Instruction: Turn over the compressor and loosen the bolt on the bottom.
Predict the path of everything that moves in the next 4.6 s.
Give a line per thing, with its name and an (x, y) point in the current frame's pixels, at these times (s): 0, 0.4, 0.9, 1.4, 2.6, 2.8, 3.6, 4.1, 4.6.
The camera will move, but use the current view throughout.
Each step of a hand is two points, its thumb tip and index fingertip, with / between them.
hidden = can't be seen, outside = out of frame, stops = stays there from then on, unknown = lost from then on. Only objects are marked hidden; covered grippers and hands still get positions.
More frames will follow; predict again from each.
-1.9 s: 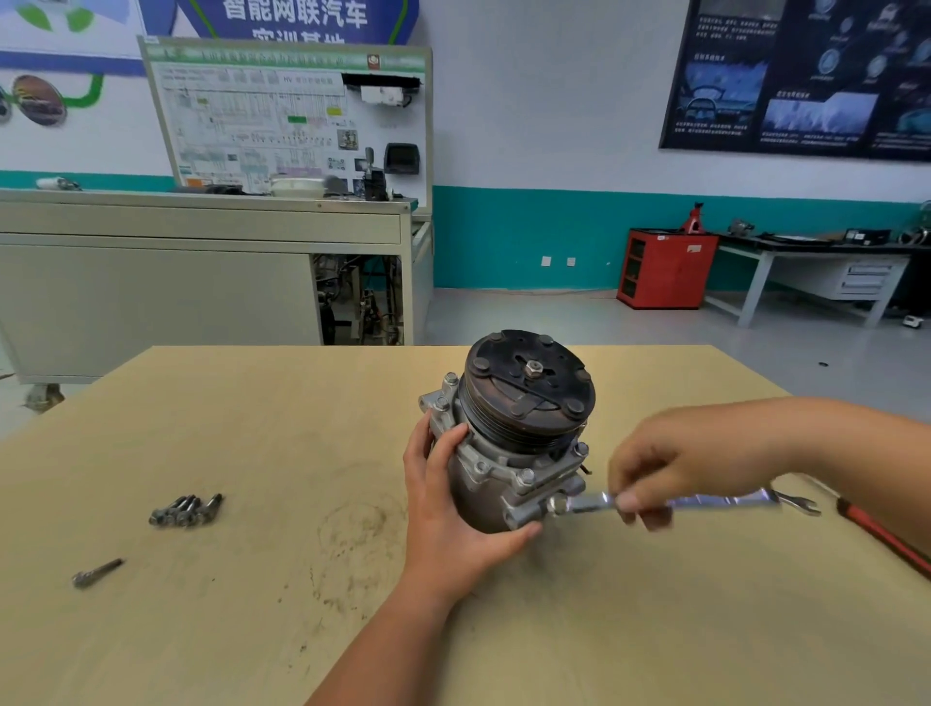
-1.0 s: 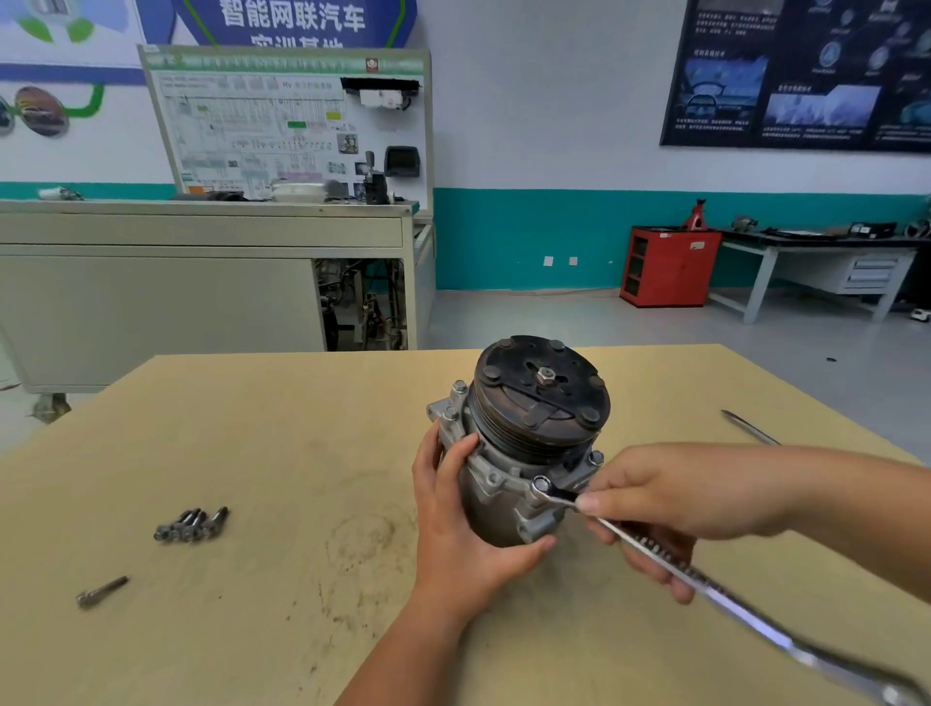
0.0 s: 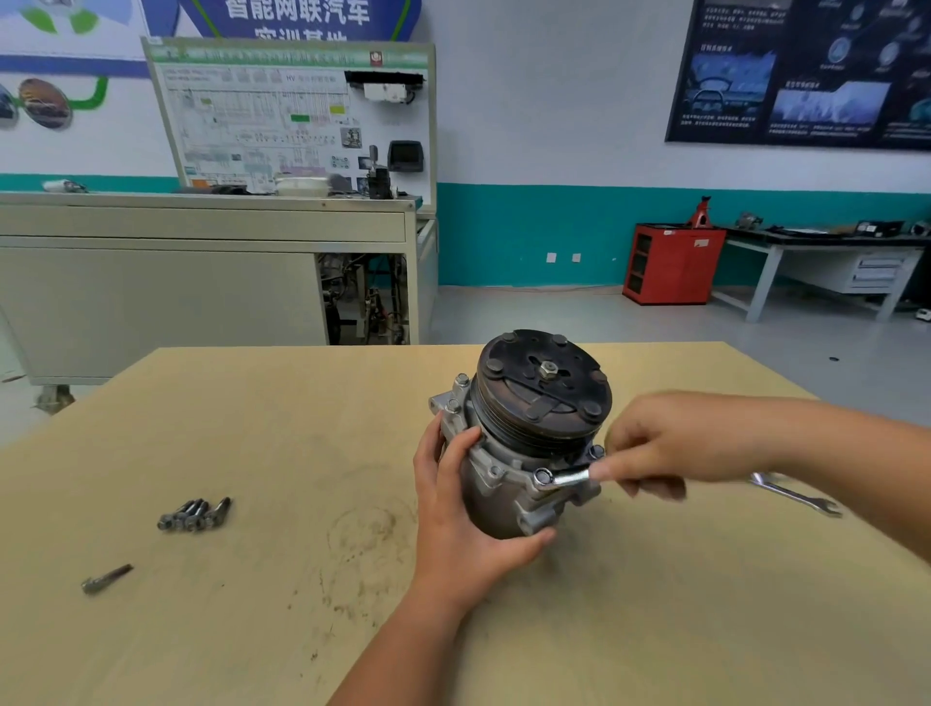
long offset ring wrench: (669, 469) (646, 602) (698, 564) (631, 596) (610, 596) (699, 551) (651, 594) (652, 594) (703, 504)
right hand: (581, 473)/(626, 495) (583, 513)/(605, 551) (574, 492)/(606, 525) (587, 498)/(586, 535) (545, 496)/(555, 545) (568, 486)/(596, 519) (555, 495)/(590, 548) (586, 519)/(602, 545) (580, 474)/(609, 500)

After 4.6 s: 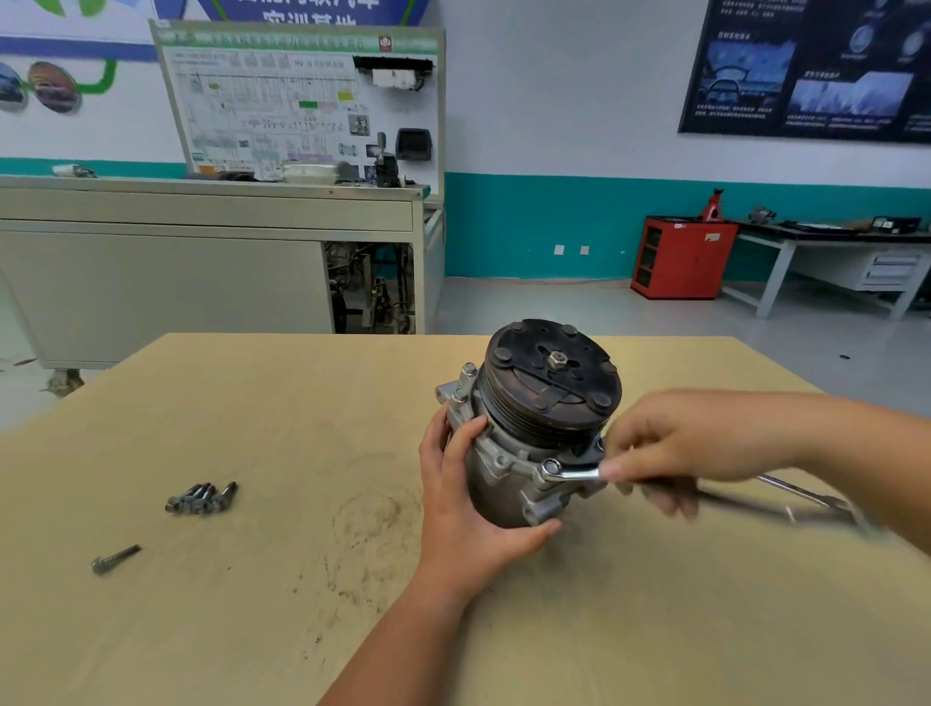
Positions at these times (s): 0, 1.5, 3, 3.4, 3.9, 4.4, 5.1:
long offset ring wrench: (713, 498) (594, 598) (704, 546) (734, 518) (688, 493) (716, 512) (716, 512)
left hand: (562, 523)/(493, 414) (566, 509)/(491, 409) (554, 516)/(489, 408) (558, 516)/(498, 426) (748, 609)/(726, 524) (524, 482)/(540, 452) (542, 524)/(556, 467)
right hand: (587, 465)/(616, 493) (549, 488)/(553, 531) (565, 477)/(598, 513) (675, 467)/(660, 490) (670, 466)/(664, 470) (531, 498)/(547, 483) (553, 481)/(561, 470)

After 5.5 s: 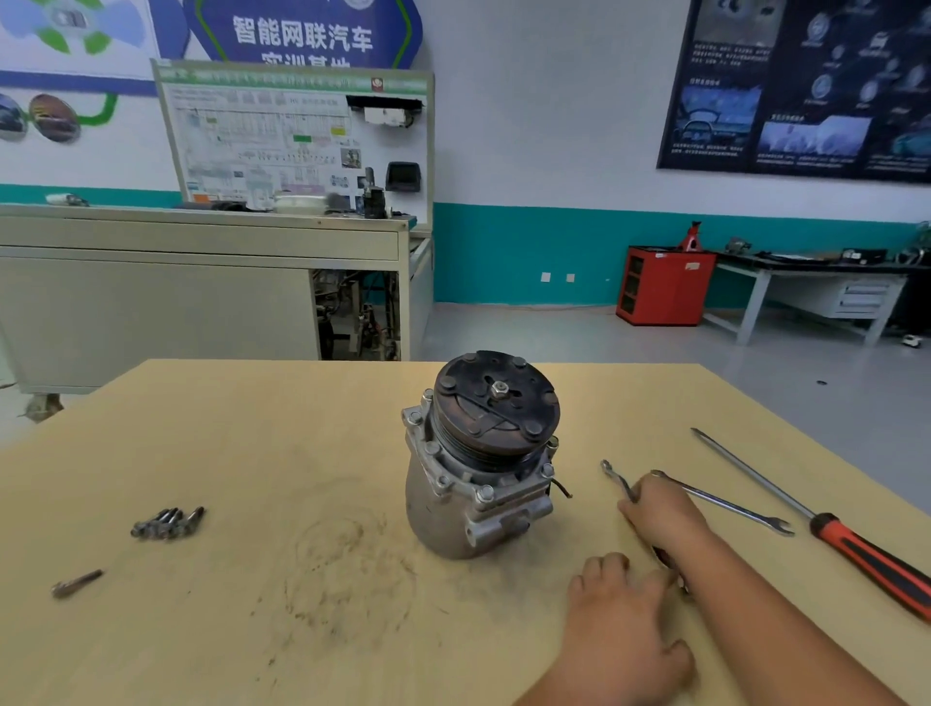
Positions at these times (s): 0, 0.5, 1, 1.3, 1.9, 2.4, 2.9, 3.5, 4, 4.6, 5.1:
long offset ring wrench: (646, 524) (612, 607) (497, 623) (602, 601) (531, 605) (516, 602) (623, 553) (542, 600) (580, 463) (659, 527) (659, 536)
steel hex bolt: (484, 495) (484, 495) (496, 487) (497, 489) (494, 489) (497, 491) (507, 488) (505, 494) (500, 489) (484, 490) (483, 492)
steel hex bolt: (547, 472) (547, 472) (549, 471) (548, 471) (546, 472) (545, 472) (545, 471) (545, 471) (542, 477) (537, 488) (537, 488)
left hand: (675, 634)/(669, 561) outside/(536, 620) (501, 515)/(417, 427) (517, 517)/(418, 426) (508, 521)/(416, 430) (506, 520)/(416, 429) (510, 533)/(421, 430) (516, 530)/(418, 429) (507, 533)/(420, 431) (675, 625)/(666, 568) (487, 534)/(489, 484)
right hand: (618, 503)/(631, 513) (597, 536)/(575, 550) (471, 528)/(461, 549) (504, 523)/(497, 539) (488, 524)/(488, 560) (484, 516)/(483, 556) (544, 511)/(558, 538) (513, 528)/(499, 556) (530, 470)/(546, 488) (645, 502)/(643, 514) (463, 512)/(481, 497)

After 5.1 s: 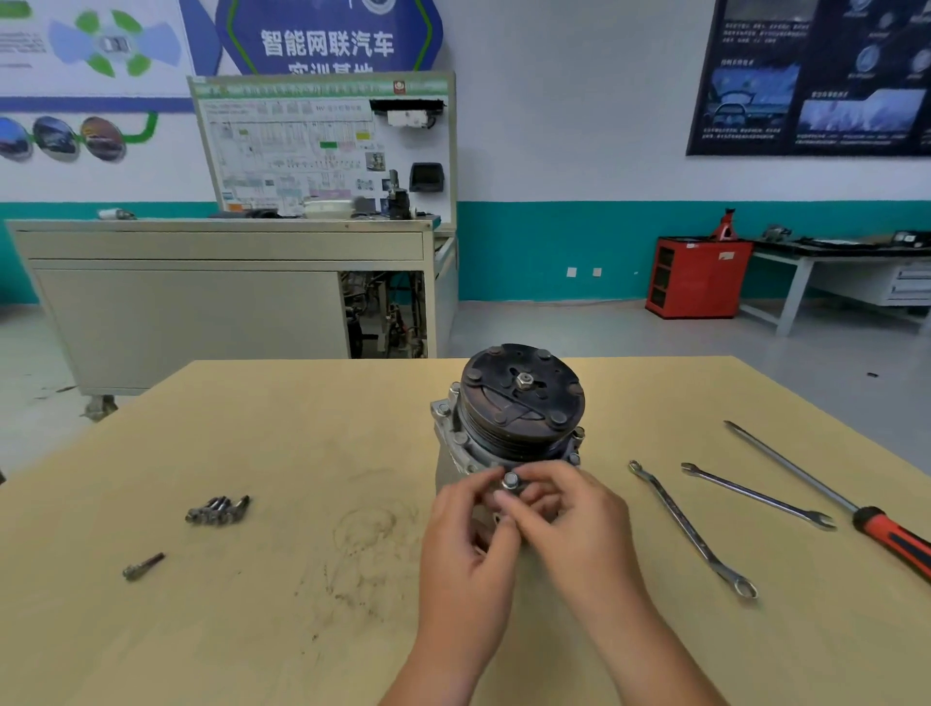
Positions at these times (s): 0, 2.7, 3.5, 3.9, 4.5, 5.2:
long offset ring wrench: (688, 528) (688, 528) (692, 585) (499, 583) (575, 594) (617, 578)
steel hex bolt: (511, 482) (189, 558) stops
steel hex bolt: (562, 472) (562, 472) (562, 472) (541, 475) (516, 467) (536, 476)

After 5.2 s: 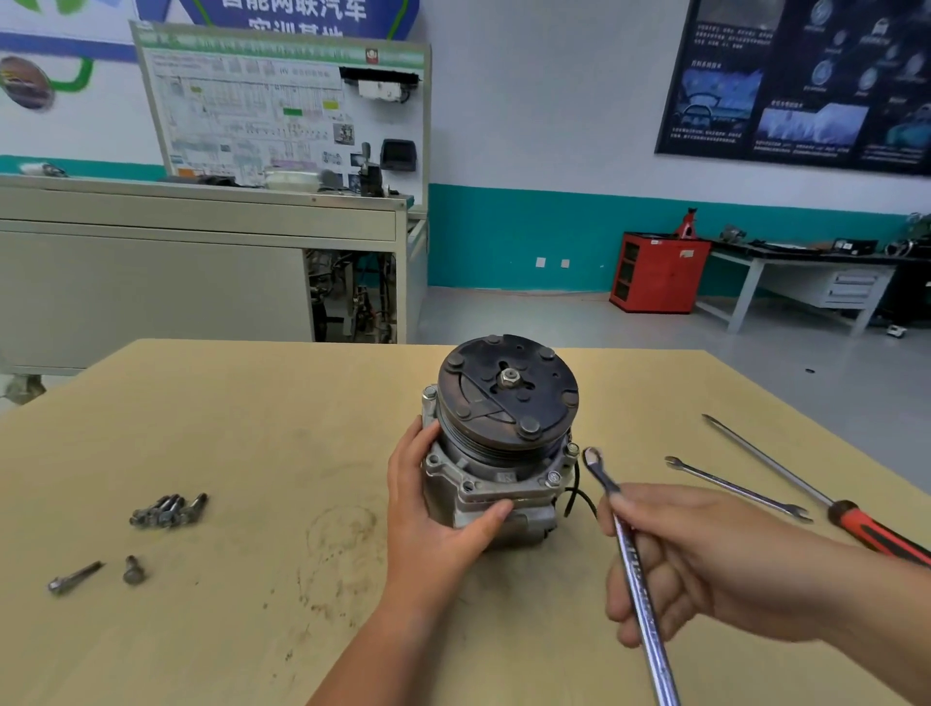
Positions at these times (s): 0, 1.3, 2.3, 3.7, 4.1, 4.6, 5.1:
long offset ring wrench: (640, 590) (708, 571) (643, 599) (693, 577) (712, 533) (698, 574) (662, 595)
right hand: (605, 509)/(608, 545) (581, 487)/(582, 521) (558, 492)/(569, 532) (593, 486)/(613, 521) (576, 482)/(612, 512) (576, 478)/(602, 517) (564, 486)/(584, 531)

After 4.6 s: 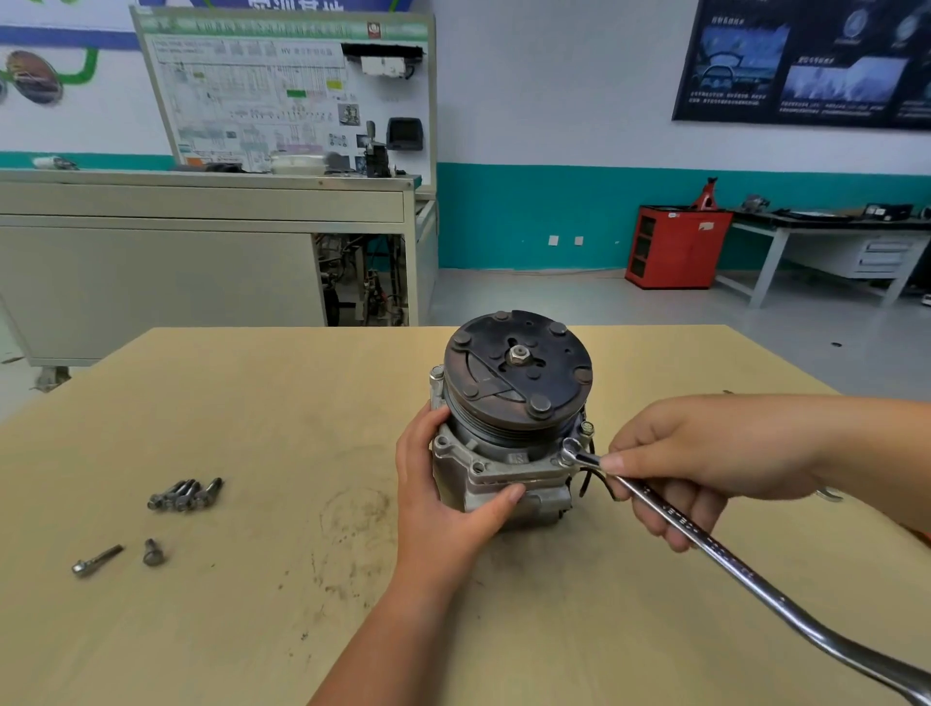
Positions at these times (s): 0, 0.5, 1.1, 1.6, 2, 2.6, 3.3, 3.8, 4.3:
long offset ring wrench: (720, 555) (681, 576) (738, 535) (696, 407) (708, 560) (694, 414) (700, 430) (680, 575) (722, 511)
right hand: (590, 457)/(617, 497) (577, 466)/(599, 512) (597, 450)/(621, 486) (587, 426)/(597, 444) (584, 450)/(598, 489) (601, 435)/(610, 457) (588, 439)/(627, 465) (584, 476)/(602, 511) (616, 457)/(633, 486)

